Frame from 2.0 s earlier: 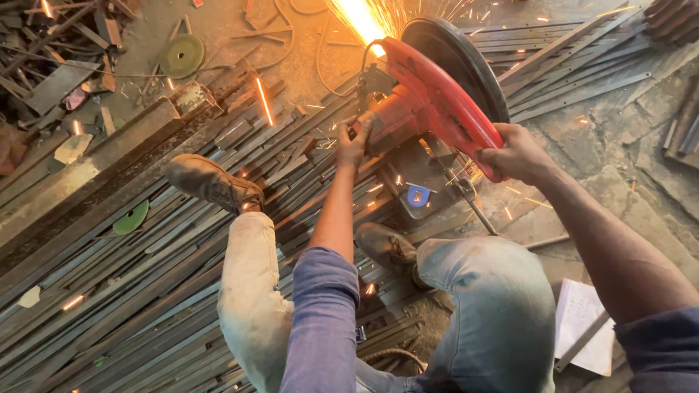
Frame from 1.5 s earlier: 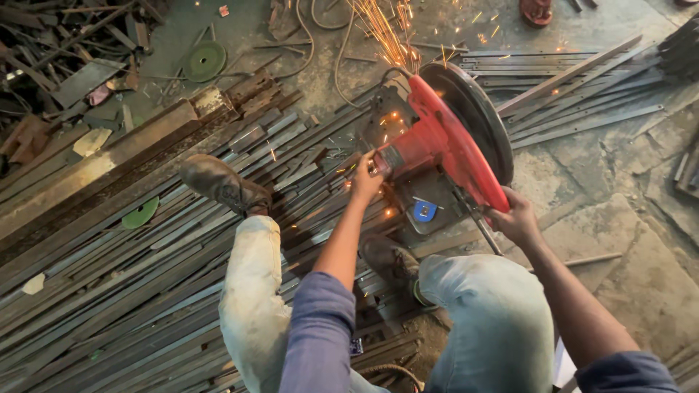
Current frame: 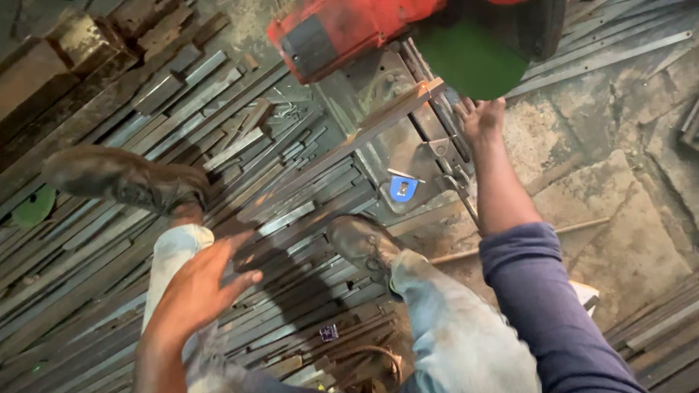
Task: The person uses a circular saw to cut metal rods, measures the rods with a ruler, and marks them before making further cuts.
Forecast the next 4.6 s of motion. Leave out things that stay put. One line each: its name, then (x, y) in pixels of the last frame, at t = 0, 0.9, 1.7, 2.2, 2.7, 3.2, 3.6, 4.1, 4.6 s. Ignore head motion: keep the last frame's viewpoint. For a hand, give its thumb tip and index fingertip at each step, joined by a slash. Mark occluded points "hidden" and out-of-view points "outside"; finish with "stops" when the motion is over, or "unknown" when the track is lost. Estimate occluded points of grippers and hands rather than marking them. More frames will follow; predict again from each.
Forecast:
short rusty metal bar: hidden (580, 131) outside stops
white chalk stick: (405, 176) (405, 176) (405, 176) (405, 176) (396, 171) (392, 168) (403, 161) (412, 154) (456, 210)
left hand: (258, 276)/(247, 231) (225, 261)/(215, 232) (280, 276)/(271, 246) (294, 281)/(285, 249) (302, 281)/(293, 250) (305, 281)/(295, 249) (305, 279)/(297, 249) (307, 273)/(298, 244) (312, 267)/(301, 240)
right hand: (510, 71)/(486, 69) (550, 180)/(558, 195) (668, 153)/(675, 136) (408, 191)/(402, 170) (407, 172)/(395, 159) (410, 179)/(394, 167) (418, 177)/(404, 157) (419, 163)/(417, 143) (446, 210)/(446, 174)

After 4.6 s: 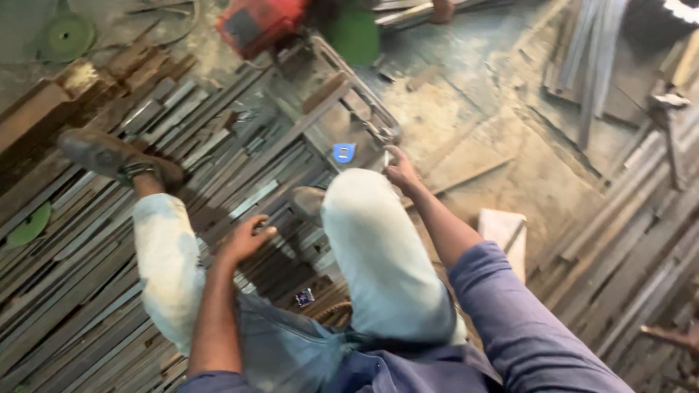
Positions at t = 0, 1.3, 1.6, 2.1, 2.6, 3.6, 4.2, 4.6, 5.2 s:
white chalk stick: (387, 159) (366, 175) (401, 191) (499, 184) hidden hidden hidden hidden hidden
thin round rod: (470, 178) (470, 178) (470, 178) (470, 178) (447, 192) (567, 193) (550, 175) (591, 157) (554, 172)
left hand: (279, 229)/(268, 214) (208, 191)/(197, 172) (246, 207)/(239, 191) (217, 213)/(210, 200) (203, 229)/(196, 215) (190, 232)/(178, 221) (193, 228)/(181, 217) (185, 243)/(167, 234) (191, 233)/(173, 222)
right hand: (384, 168)/(378, 140) (357, 174)/(350, 168) (388, 187)/(386, 179) (501, 149)/(492, 151) (396, 201)/(403, 215) (537, 200)/(535, 207) (532, 204)/(533, 209) (556, 180)/(555, 185) (530, 187)/(530, 193)

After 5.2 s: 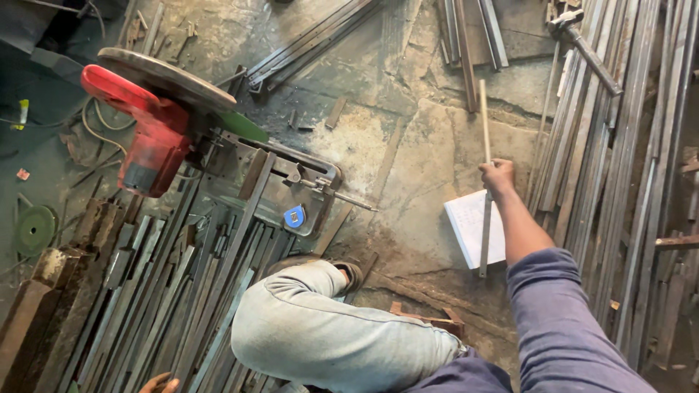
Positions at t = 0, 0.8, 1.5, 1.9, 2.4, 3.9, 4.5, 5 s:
long rusty metal bar: (235, 240) (235, 240) (235, 240) (235, 240) (221, 272) (251, 233) (264, 196) (256, 185)
thin round rod: (486, 136) (505, 125) (473, 146) (448, 160) stops
left hand: (192, 355)/(175, 350) (186, 364)/(172, 359) (185, 365)/(174, 355) (190, 359)/(179, 348) (222, 297)/(207, 295) (220, 304)/(213, 306) (251, 241)/(246, 254) (310, 221)/(298, 208)
right hand: (475, 159)/(479, 164) (483, 140)/(486, 145) (448, 177)/(453, 179) (360, 179)/(365, 178) (335, 159)/(345, 162) (342, 179)/(349, 173) stops

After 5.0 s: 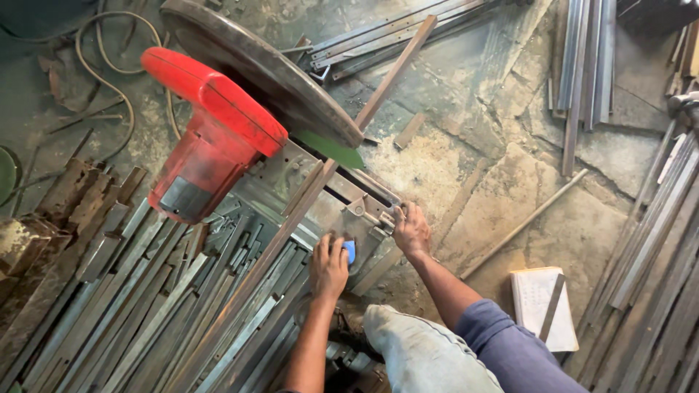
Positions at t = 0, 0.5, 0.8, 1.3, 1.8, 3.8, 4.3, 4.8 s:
blue tape measure: (346, 251) (331, 255) (224, 301) (204, 330) (275, 334) (276, 338) (280, 331) (283, 325)
left hand: (352, 252)/(342, 235) (342, 254)/(323, 230) (208, 279)/(219, 270) (170, 313)/(185, 302) (262, 306)/(270, 292) (320, 306)/(286, 270) unknown
right hand: (397, 208)/(403, 205) (393, 199)/(402, 196) (404, 198)/(417, 190) (320, 288)/(320, 271) (285, 315)/(280, 290) unknown

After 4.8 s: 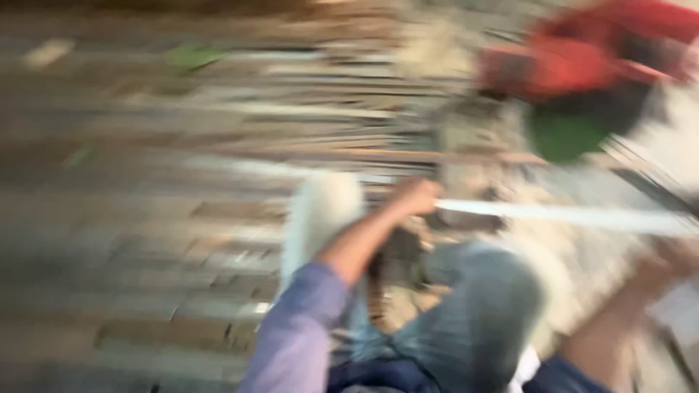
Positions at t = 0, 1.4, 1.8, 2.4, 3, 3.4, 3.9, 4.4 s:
blue tape measure: (430, 202) (400, 199) (379, 192) (381, 183) (394, 177) (409, 175) stops
white chalk stick: hidden hidden hidden hidden (473, 249) (453, 248) (456, 247) (463, 241)
left hand: (439, 201)/(440, 200) (407, 202)/(398, 193) (382, 196)/(375, 185) (393, 186)/(383, 183) (403, 182)/(395, 178) (420, 178)/(410, 176) stops

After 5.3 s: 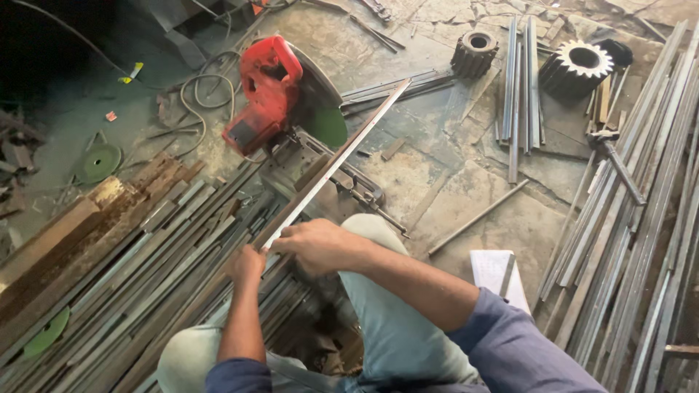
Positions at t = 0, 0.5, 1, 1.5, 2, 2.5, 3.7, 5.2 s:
blue tape measure: (260, 252) (250, 261) (239, 250) (256, 242) (262, 248) (259, 256) (263, 251) (256, 256)
white chalk stick: (291, 252) (293, 246) (277, 250) (273, 221) (279, 222) hidden (314, 226) hidden
left hand: (269, 244)/(254, 248) (260, 255)/(242, 259) (247, 244)/(229, 246) (266, 238)/(254, 243) (272, 242)/(262, 246) (269, 250)/(259, 253) (272, 246)/(263, 248) (262, 248)/(256, 252)
right hand: (302, 257)/(268, 248) (290, 257)/(267, 239) (276, 259)/(252, 245) (287, 229)/(271, 220) (291, 230)/(274, 223) (287, 255)/(280, 254) (323, 232)/(312, 227) (302, 213)/(305, 205)

